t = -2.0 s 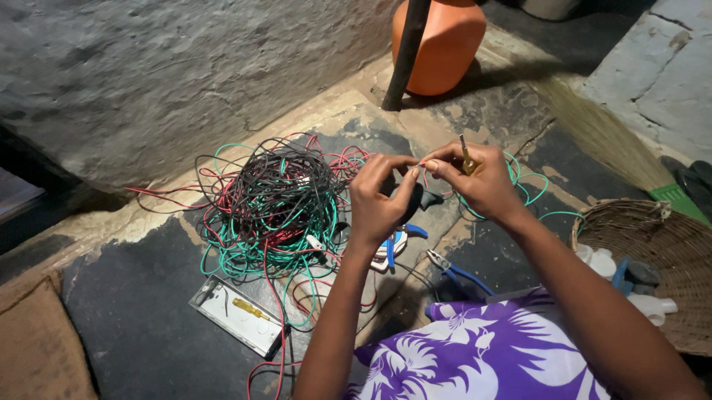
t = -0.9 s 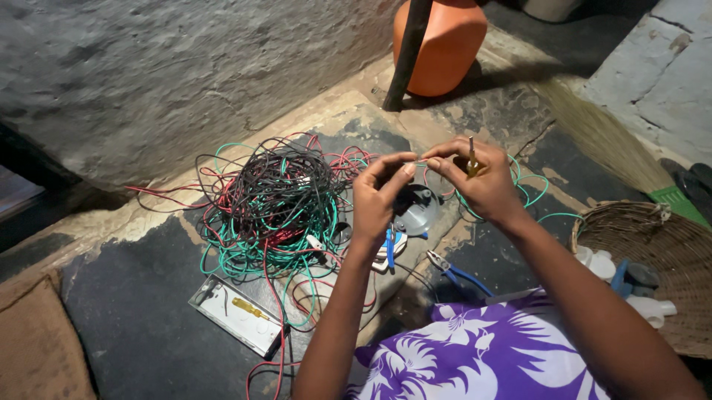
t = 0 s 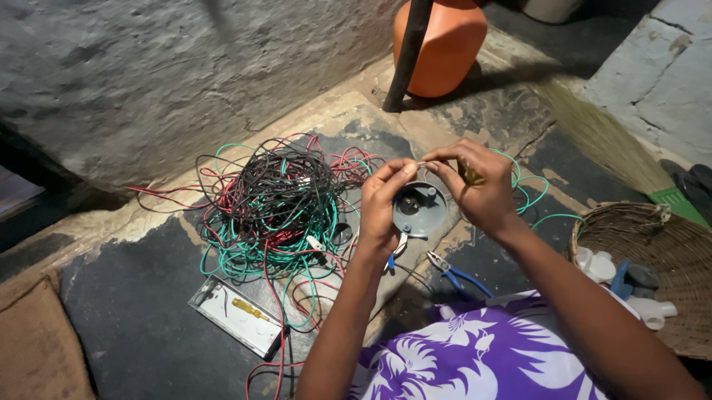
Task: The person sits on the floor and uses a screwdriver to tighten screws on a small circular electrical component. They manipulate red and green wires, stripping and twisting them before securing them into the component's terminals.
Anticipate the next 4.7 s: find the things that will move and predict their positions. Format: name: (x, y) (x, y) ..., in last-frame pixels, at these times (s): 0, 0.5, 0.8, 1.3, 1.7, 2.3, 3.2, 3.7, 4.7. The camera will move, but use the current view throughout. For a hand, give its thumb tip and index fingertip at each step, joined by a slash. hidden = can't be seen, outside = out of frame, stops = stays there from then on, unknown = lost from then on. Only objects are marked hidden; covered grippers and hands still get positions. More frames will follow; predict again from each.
round grey bulb holder: (417, 207) (418, 209) (418, 211) (401, 212) (408, 214) stops
right hand: (431, 166)/(432, 157) (432, 165)/(431, 159) (431, 170)/(425, 165) (430, 169)/(428, 164) (428, 173)/(428, 161) (433, 174)/(426, 177) (433, 167)/(433, 160) stops

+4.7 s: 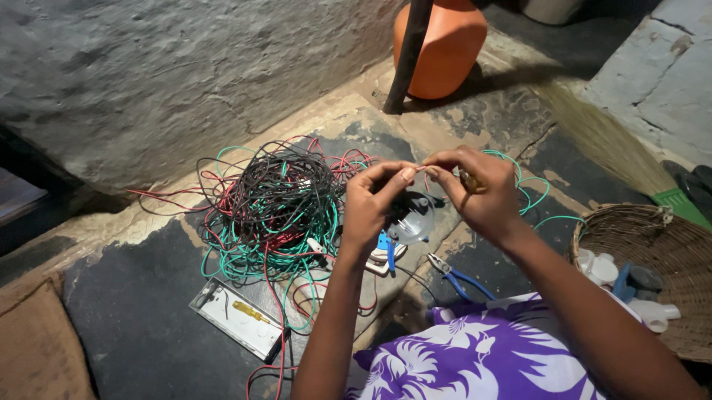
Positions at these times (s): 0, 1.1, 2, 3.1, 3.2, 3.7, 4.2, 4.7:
yellow-handled screwdriver: (469, 180) (469, 169) (453, 200) (472, 187) (476, 182) (475, 180) (473, 186) (471, 185)
round grey bulb holder: (411, 217) (417, 214) (412, 213) (413, 201) (413, 206) (415, 216) (414, 215) (416, 207)
coiled green wire: (520, 180) (512, 175) (515, 173) (522, 185) (526, 190) stops
right hand: (434, 171)/(432, 161) (430, 180)/(424, 178) (431, 177)/(428, 166) stops

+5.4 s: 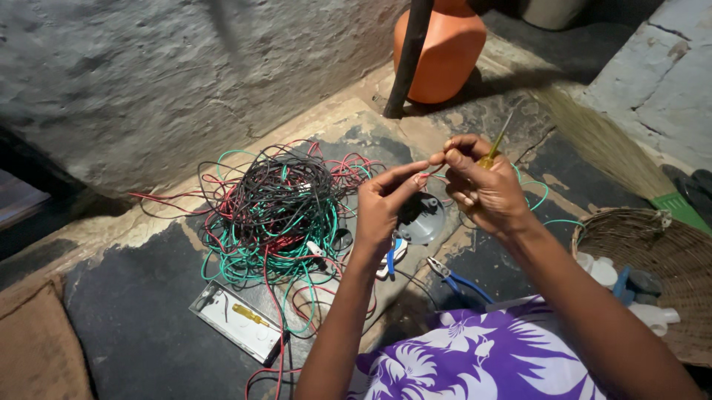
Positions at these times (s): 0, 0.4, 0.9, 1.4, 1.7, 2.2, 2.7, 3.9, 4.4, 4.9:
yellow-handled screwdriver: (491, 154) (492, 162) (485, 181) (492, 167) (494, 161) (504, 164) (515, 165) (495, 183) (491, 188) (497, 180)
round grey bulb holder: (421, 218) (421, 213) (419, 209) (419, 215) (426, 218) (434, 214) (435, 216) (434, 215) (428, 219) (429, 218)
short red wire: (434, 174) (434, 168) (428, 168) (430, 173) (440, 164) (454, 168) (462, 171) (449, 178) stops
coiled green wire: (525, 189) (523, 194) (529, 198) (514, 206) (540, 196) (545, 193) (547, 186) (540, 179) (537, 180) (543, 183)
left hand: (421, 180)/(425, 164) (419, 176)/(421, 167) (421, 175)/(417, 167) (417, 176)/(418, 171) (428, 180)/(428, 168) (433, 174)/(434, 171) (428, 178)/(435, 174) (438, 179)/(437, 173) (431, 181)/(431, 178) (433, 183)/(431, 174)
right hand: (457, 154)/(453, 148) (448, 159)/(450, 148) (440, 167)/(446, 162) (450, 168)/(446, 161) (448, 162)/(447, 150) (459, 158)/(464, 140) (475, 156)/(475, 144) (456, 181)/(454, 173) (456, 180)/(456, 169) (456, 180)/(458, 169)

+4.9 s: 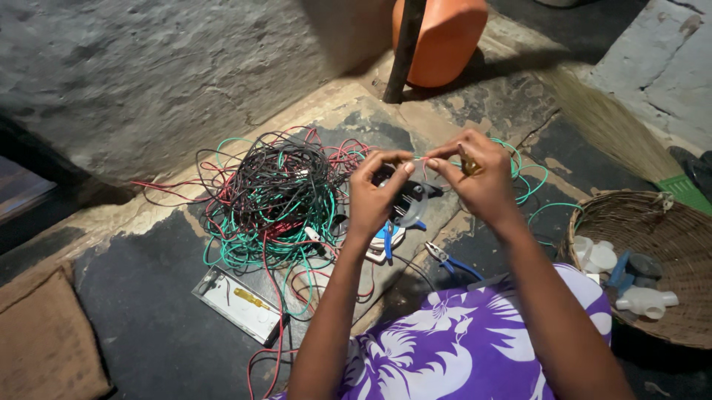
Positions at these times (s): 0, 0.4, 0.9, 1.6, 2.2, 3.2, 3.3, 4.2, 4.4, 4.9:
yellow-handled screwdriver: (468, 163) (464, 171) (459, 162) (446, 179) (432, 184) (418, 187) (415, 189) (414, 193) stops
round grey bulb holder: (406, 202) (406, 202) (404, 197) (396, 184) (401, 186) (404, 192) stops
short red wire: (424, 161) (421, 165) (420, 166) (405, 181) (405, 182) (404, 183) (403, 184) hidden hidden hidden
coiled green wire: (514, 167) (511, 166) (507, 166) (501, 166) stops
left hand: (409, 168)/(407, 159) (412, 167)/(411, 163) (409, 165)/(407, 162) (367, 154)/(382, 155) (376, 154)/(392, 156) (390, 158)/(402, 156) (391, 160)/(401, 158) (395, 165)/(398, 156) stops
right hand: (429, 164)/(431, 153) (429, 168)/(427, 156) (425, 168)/(426, 165) (409, 183)/(418, 172) (414, 183)/(417, 175) (421, 193)/(414, 178) (422, 196)/(413, 179) (430, 199)/(413, 181) (429, 203)/(411, 181) (421, 199)/(411, 187)

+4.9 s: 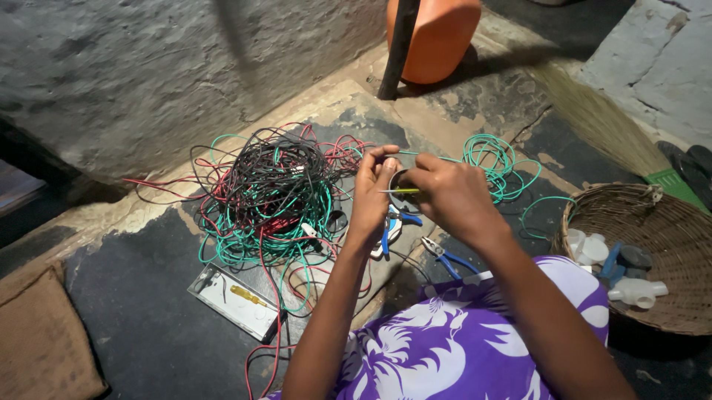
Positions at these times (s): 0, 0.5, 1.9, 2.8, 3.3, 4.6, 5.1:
yellow-handled screwdriver: (408, 191) (408, 192) (462, 131) (440, 168) stops
coiled green wire: (493, 164) (493, 165) (476, 177) (491, 160) stops
left hand: (393, 161)/(396, 151) (389, 155)/(394, 147) (384, 165)/(383, 150) (390, 175)/(379, 156) (384, 164)/(387, 153) (388, 166)/(394, 155) (388, 166)/(392, 157)
right hand: (416, 195)/(406, 183) (414, 201)/(400, 183) (478, 122)/(478, 115) (416, 187)/(422, 183) (410, 182)/(413, 169) stops

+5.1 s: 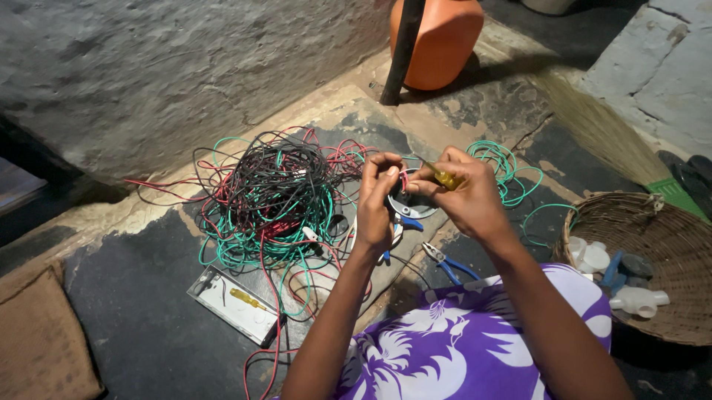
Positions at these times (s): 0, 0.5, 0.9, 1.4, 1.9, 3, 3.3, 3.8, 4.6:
yellow-handled screwdriver: (441, 177) (440, 175) (463, 156) (447, 176) (425, 189) (422, 193) (423, 193) (422, 195) (417, 197)
short red wire: (405, 179) (410, 180) (426, 164) stops
coiled green wire: (500, 167) (501, 167) (517, 171) (482, 168) (488, 153) stops
left hand: (391, 171)/(396, 161) (402, 176)/(409, 173) (393, 173)/(395, 169) (389, 176)/(387, 169) (399, 184)/(390, 177) (397, 186)/(388, 177) (398, 187)/(388, 177) (397, 188)/(390, 178) (399, 191)/(391, 183)
right hand: (409, 189)/(413, 173) (411, 192)/(411, 175) (435, 168)/(441, 152) (456, 187)/(447, 167) (440, 200)/(433, 184) (433, 204)/(432, 188) stops

